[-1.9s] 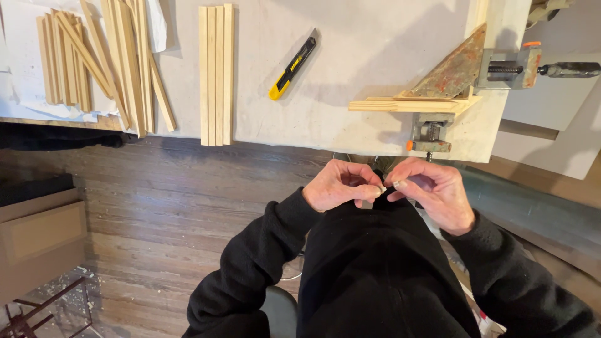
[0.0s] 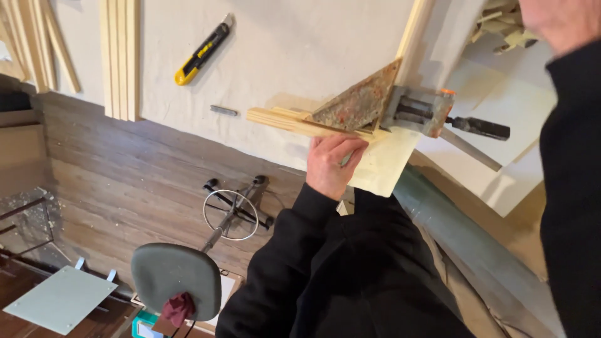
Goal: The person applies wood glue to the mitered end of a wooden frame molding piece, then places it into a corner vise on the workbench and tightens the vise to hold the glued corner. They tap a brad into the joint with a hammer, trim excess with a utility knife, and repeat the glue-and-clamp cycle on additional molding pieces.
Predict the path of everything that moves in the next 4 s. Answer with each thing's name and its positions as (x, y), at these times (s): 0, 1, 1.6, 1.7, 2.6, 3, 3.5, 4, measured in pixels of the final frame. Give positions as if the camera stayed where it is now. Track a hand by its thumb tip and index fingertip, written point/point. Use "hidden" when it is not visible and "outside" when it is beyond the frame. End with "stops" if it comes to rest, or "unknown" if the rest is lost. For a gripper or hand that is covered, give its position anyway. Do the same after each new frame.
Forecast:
wooden-handled hammer: hidden (398, 84) (409, 99) (425, 121) (408, 188) (390, 188) (389, 190) (415, 208)
left hand: (361, 150)/(363, 144) (368, 149)/(365, 142) (362, 145)/(360, 144) (362, 143)/(361, 142) (357, 144)/(355, 142) (357, 148)/(354, 144) (356, 146)/(353, 144) (361, 153)/(354, 109)
right hand: outside (380, 144)/(393, 136) (398, 158)/(414, 153) (412, 175)/(428, 171) (409, 236)/(425, 220) (396, 235)/(409, 212) (396, 236)/(409, 215) (410, 263)/(428, 241)

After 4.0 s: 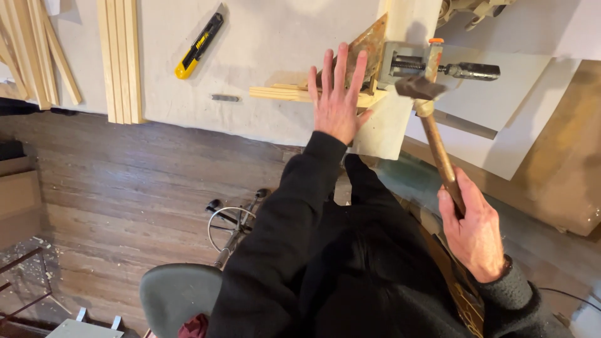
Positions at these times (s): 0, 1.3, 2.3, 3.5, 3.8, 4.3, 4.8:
wooden-handled hammer: (435, 139) (392, 134) (457, 106) hidden hidden hidden hidden
metal corner vise: (402, 66) (402, 66) (402, 66) (386, 90) (384, 83) (390, 84) (391, 86)
left hand: (369, 109)/(359, 57) (365, 102)/(357, 50) (365, 105)/(359, 51) (345, 170)/(336, 181) (352, 180)/(343, 189) (343, 187)/(334, 184) (321, 179)/(339, 176)
right hand: (443, 193)/(455, 167) (414, 173)/(421, 171) (467, 160)/(465, 153) (456, 79)/(464, 97) (458, 79)/(474, 65) (483, 60)/(480, 87) (479, 88)/(497, 49)

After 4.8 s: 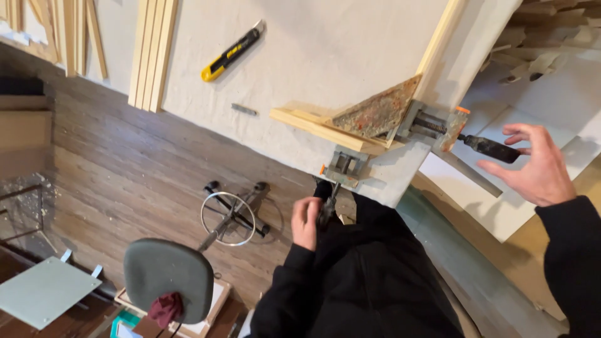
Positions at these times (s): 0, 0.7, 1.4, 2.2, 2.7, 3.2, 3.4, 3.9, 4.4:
rusty triangular plate: (381, 113) (393, 98) (349, 69) stops
metal corner vise: (402, 130) (405, 113) stops
L-shaped joined wooden molding: (388, 141) (388, 141) (394, 125) (69, 286) outside outside outside (146, 76) (188, 59)
left hand: (310, 200)/(328, 200) (385, 135)/(368, 85) (357, 110)/(341, 66) (152, 238)/(113, 221) (81, 286)/(19, 284) (113, 278)/(46, 280) (131, 250)/(84, 242) (176, 146)/(164, 139) (208, 120)/(199, 116)
right hand: (484, 161)/(512, 129) (473, 112)/(477, 101) (420, 61)/(432, 59) (196, 224)/(200, 182) (162, 248)/(151, 204) outside/(171, 321) outside/(230, 321) (277, 254)/(272, 222) (254, 244)/(251, 216)

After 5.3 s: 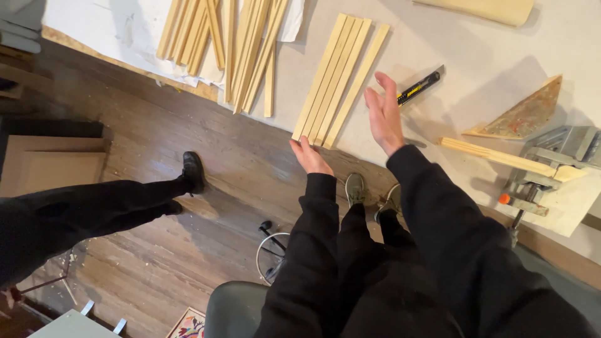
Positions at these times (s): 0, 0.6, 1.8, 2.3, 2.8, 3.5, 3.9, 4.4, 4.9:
yellow and black utility knife: (418, 87) (418, 87) (418, 87) (418, 87) (418, 87) (447, 108) outside (597, 199) outside
L-shaped joined wooden molding: (357, 86) (355, 76) (350, 72) stops
left hand: (302, 138)/(291, 140) (318, 130)/(310, 125) (396, 163)/(413, 123) (427, 174)/(450, 134) (455, 213)/(511, 186) (438, 127)/(435, 110) (595, 201)/(585, 175) (533, 162)/(559, 143) (534, 163)/(559, 145)
right hand: (366, 90)/(375, 74) (356, 94)/(364, 83) (414, 257)/(435, 164) (444, 284)/(456, 190) (517, 192)/(522, 160) (559, 199)/(579, 173) outside (574, 184)/(587, 167) (574, 179)/(591, 168)

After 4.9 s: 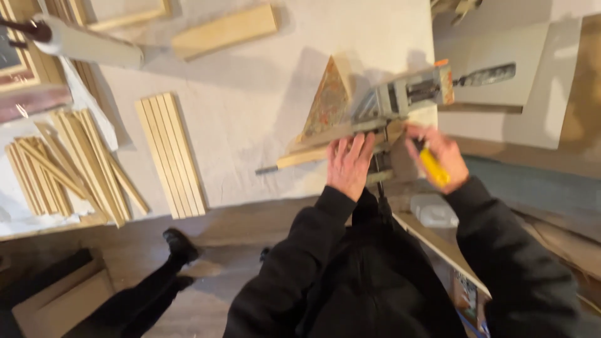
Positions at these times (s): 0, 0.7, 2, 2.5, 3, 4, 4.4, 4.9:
yellow and black utility knife: (429, 161) (433, 158) (464, 155) (340, 179) (224, 132) (191, 122) stops
short wooden molding piece: hidden hidden (28, 201) (28, 201) (28, 201) (15, 200) outside (102, 193)
left hand: (366, 154)/(372, 131) (368, 152)/(374, 130) (386, 171)/(374, 145) (272, 215)/(276, 210) (130, 254)/(135, 253) (33, 221)/(24, 218) (14, 220)/outside (108, 199)/(110, 190)
right hand: (410, 145)/(411, 133) (411, 143)/(415, 132) (433, 157)/(427, 149) (329, 193)/(323, 192) (246, 136)/(229, 126) (178, 197)/(176, 187) (130, 214)/(130, 204) (117, 213)/(122, 200)

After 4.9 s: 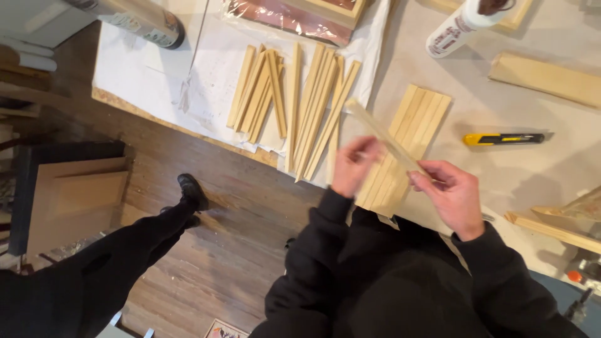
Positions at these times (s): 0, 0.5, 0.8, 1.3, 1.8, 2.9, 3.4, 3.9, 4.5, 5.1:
short wooden molding piece: (390, 143) (476, 181) (509, 198) (514, 216) (495, 199) (565, 182) (588, 192) (591, 198) (590, 192) (455, 179)
long wooden molding piece: (332, 120) (332, 120) (332, 120) (319, 112) (349, 110) (504, 185) (488, 202) (487, 204) (488, 202) (401, 199)
left hand: (376, 148)/(372, 139) (323, 137)/(316, 134) (319, 141)/(314, 138) (306, 137)/(304, 133) (349, 155)/(347, 141) (548, 222)/(558, 181) (532, 223)/(566, 198) (537, 223)/(564, 201) (535, 220)/(566, 197) (436, 200)/(443, 179)
right hand: (415, 176)/(414, 164) (522, 187)/(518, 178) (546, 190)/(534, 184) (547, 204)/(539, 198) (525, 196)/(517, 188) (566, 188)/(569, 171) (589, 197)/(599, 177) (588, 203)/(595, 180) (584, 197)/(590, 179) (538, 129)/(456, 124)

